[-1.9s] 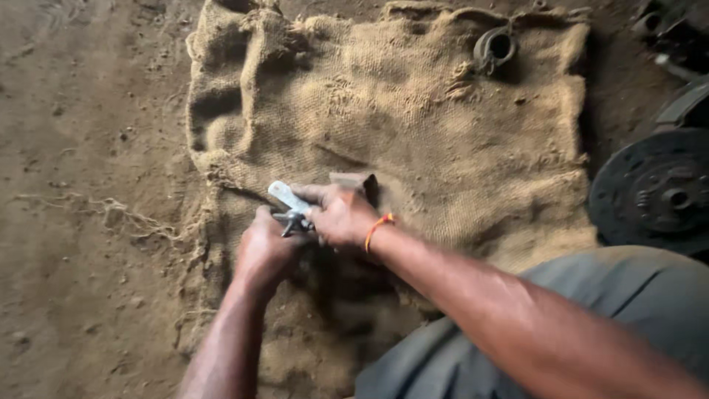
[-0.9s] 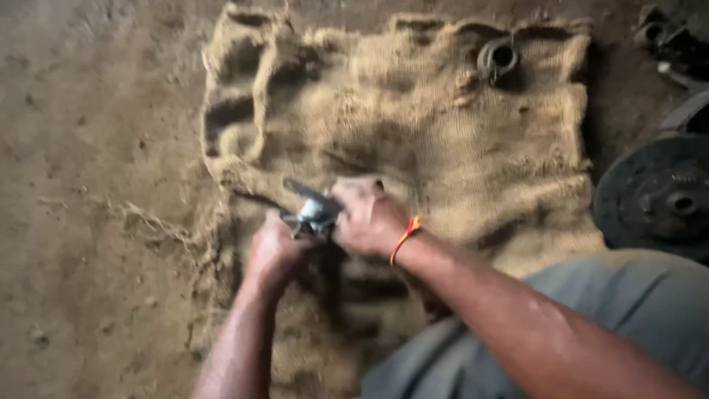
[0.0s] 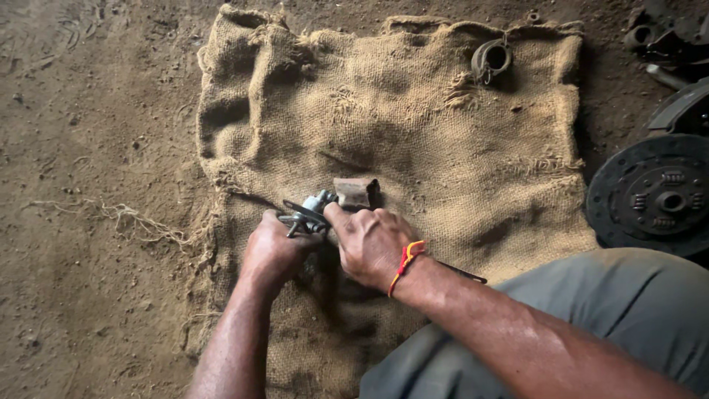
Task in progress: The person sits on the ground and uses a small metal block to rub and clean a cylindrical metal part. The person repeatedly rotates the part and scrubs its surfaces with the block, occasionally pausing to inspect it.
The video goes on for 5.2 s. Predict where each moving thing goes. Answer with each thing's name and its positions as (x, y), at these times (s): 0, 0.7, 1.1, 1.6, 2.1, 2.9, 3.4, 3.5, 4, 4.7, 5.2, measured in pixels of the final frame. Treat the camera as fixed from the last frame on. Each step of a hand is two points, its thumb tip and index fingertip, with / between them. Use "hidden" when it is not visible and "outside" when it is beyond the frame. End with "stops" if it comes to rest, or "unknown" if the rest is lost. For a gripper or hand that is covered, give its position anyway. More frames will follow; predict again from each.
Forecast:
cylindrical metal part with flange: (310, 216) (308, 214) (312, 214) (311, 215) (304, 220) (304, 220) (307, 224) (303, 215) (302, 219) (295, 218) (301, 210)
hacksaw blade: (315, 215) (432, 262) (435, 265) (438, 270) (304, 211) (432, 266) (309, 215) (310, 212) (303, 212) (304, 198) (430, 253)
left hand: (319, 241)/(286, 228) (314, 238)/(289, 231) (317, 233)/(290, 226) (317, 239)/(286, 228) (321, 240)/(287, 225) (316, 237)/(281, 224) (323, 236)/(284, 225) (319, 236)/(305, 232) (318, 243)/(310, 238) (316, 235)/(313, 233) (317, 235)/(289, 227)
right hand: (339, 230)/(335, 218) (332, 228)/(325, 216) (337, 240)/(331, 233) (338, 242)/(328, 221) (345, 236)/(310, 199) (346, 244)/(305, 204) (337, 234)/(312, 198) (336, 235)/(316, 202) (344, 241)/(313, 207) (330, 228)/(310, 189) (333, 231)/(296, 190)

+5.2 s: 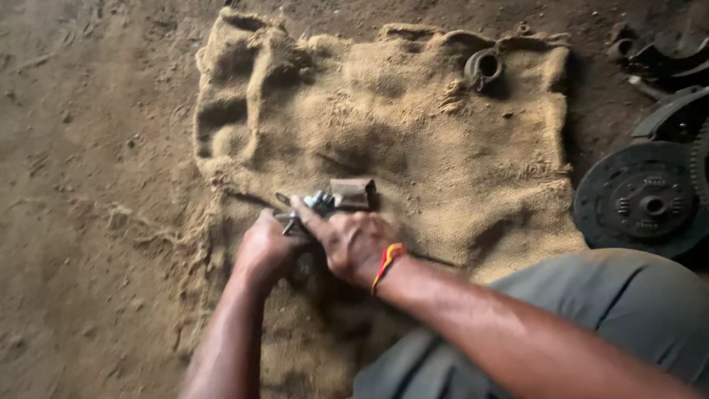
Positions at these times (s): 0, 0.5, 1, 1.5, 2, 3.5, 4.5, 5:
cylindrical metal part with flange: (301, 216) (303, 223) (308, 221) (307, 235) (308, 235) (308, 231) stops
hacksaw blade: (427, 258) (307, 219) (430, 273) (313, 212) (305, 220) (429, 174) stops
small brown abrasive block: (352, 193) (352, 193) (352, 193) (352, 193) (352, 193) (348, 196) (315, 206) (313, 218)
left hand: (317, 241)/(289, 233) (320, 239)/(303, 232) (323, 246)/(299, 246) (323, 249)/(283, 229) (325, 247)/(285, 229) (327, 252)/(283, 232) (319, 248)/(280, 228) (314, 246)/(280, 227)
right hand: (332, 236)/(298, 196) (333, 239)/(314, 206) (345, 246)/(309, 208) (331, 224)/(318, 198) (331, 234)/(316, 209) (359, 186)/(367, 165) (320, 209)/(309, 197) (324, 251)/(297, 233)

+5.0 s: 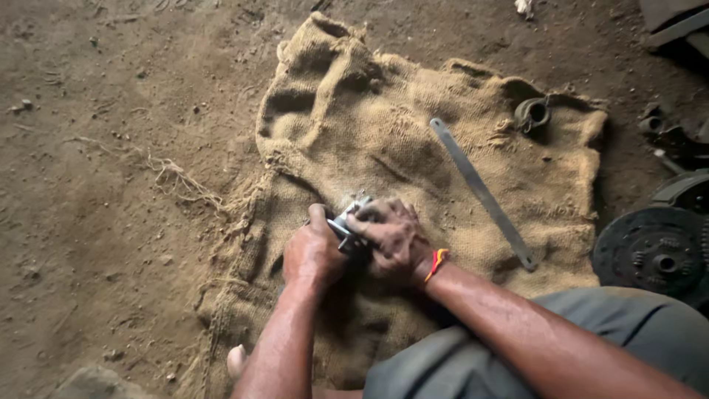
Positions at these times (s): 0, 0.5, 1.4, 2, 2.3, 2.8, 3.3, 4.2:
right hand: (367, 245)/(348, 222) (371, 241)/(352, 221) (366, 219)/(351, 203) (352, 229)/(342, 218) (354, 225)/(341, 212) (360, 234)/(343, 218) (364, 236)/(343, 213) (372, 222)/(351, 199)

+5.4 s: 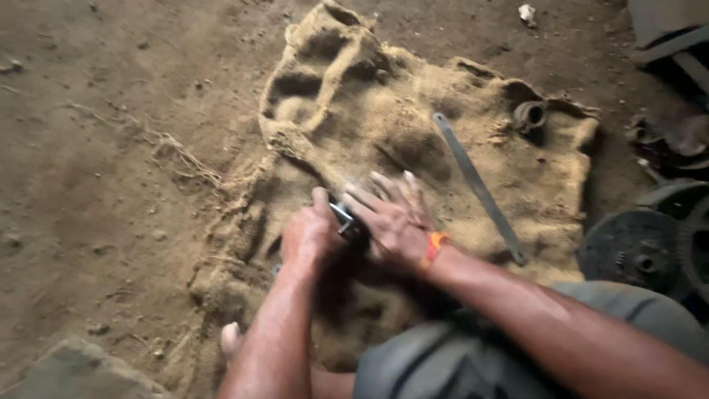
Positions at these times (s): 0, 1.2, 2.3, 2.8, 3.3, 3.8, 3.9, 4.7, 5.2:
cylindrical metal part with flange: (345, 219) (345, 213) (342, 215) (356, 214) (356, 215) (346, 204) (340, 197) (347, 204) (365, 214)
small brown abrasive block: hidden hidden hidden (401, 174) (404, 191) (405, 179) (406, 177) (404, 191) (404, 181)
left hand: (339, 225)/(319, 204) (347, 225)/(325, 204) (346, 222)/(318, 189) (357, 230)/(327, 209) (360, 237)/(327, 208) (368, 227)/(322, 199) (356, 225)/(313, 176) (369, 231)/(300, 180) (389, 238)/(314, 190)
right hand: (374, 238)/(350, 196) (383, 256)/(361, 207) (375, 239)/(349, 202) (424, 186)/(411, 174) (422, 195)/(406, 190) (419, 182)/(404, 175) (423, 180)/(405, 173) (398, 209)/(400, 188) (397, 179)/(394, 177)

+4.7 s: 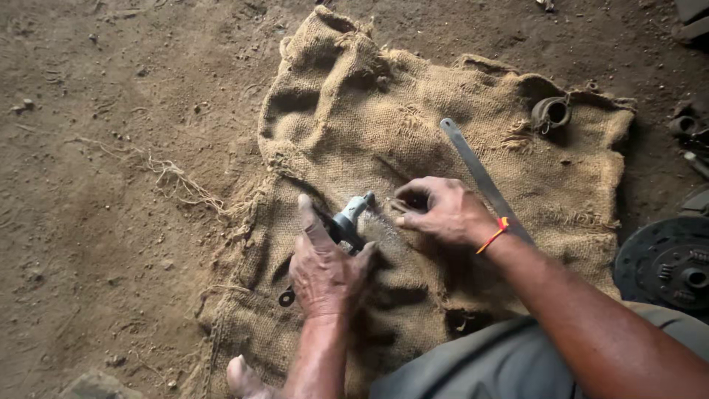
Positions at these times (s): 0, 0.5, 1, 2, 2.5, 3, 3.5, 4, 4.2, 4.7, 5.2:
cylindrical metal part with flange: (347, 222) (366, 231) (364, 225) (362, 230) (359, 227) (353, 223) (352, 222) (360, 225) (363, 223) stops
small brown abrasive block: (408, 203) (407, 192) (388, 192) hidden hidden hidden hidden hidden hidden hidden (407, 194)
left hand: (372, 247)/(294, 201) (393, 254)/(311, 209) (395, 247)/(307, 201) (383, 242)/(305, 202) (367, 229)/(312, 197) (369, 230)/(312, 196) (370, 229)/(311, 195) (369, 240)/(312, 193) (375, 233)/(312, 196) (371, 234)/(315, 192) (382, 240)/(309, 196)
right hand: (403, 223)/(403, 198) (399, 191)/(397, 188) (385, 199)/(382, 194) (382, 232)/(356, 204) (379, 245)/(355, 205) (379, 243)/(348, 199) (388, 249)/(354, 198) (394, 256)/(355, 207) (392, 228)/(361, 187) (401, 234)/(368, 194) (424, 210)/(403, 180)

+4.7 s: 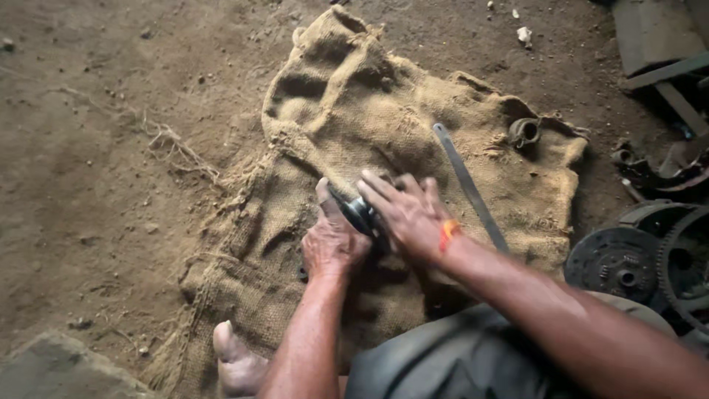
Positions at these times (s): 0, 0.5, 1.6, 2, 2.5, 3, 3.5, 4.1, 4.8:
cylindrical metal part with flange: (358, 213) (362, 213) (361, 213) (368, 215) (367, 216) (366, 212) (369, 216) (380, 223) (372, 221)
small brown abrasive block: hidden (398, 192) hidden hidden hidden (385, 202) (389, 200) (392, 200) (396, 207)
left hand: (365, 223)/(316, 179) (375, 229)/(311, 181) (376, 236)/(342, 183) (375, 236)/(354, 190) (364, 232)/(351, 187) (365, 228)/(353, 195) (360, 221)/(355, 186) (365, 222)/(364, 191) (364, 220)/(360, 194)
right hand: (392, 225)/(366, 186) (412, 207)/(394, 178) (388, 224)/(370, 193) (388, 228)/(367, 192) (395, 244)/(365, 195) (393, 255)/(372, 194) (400, 266)/(380, 202) (389, 247)/(377, 189) (399, 269)/(378, 205)

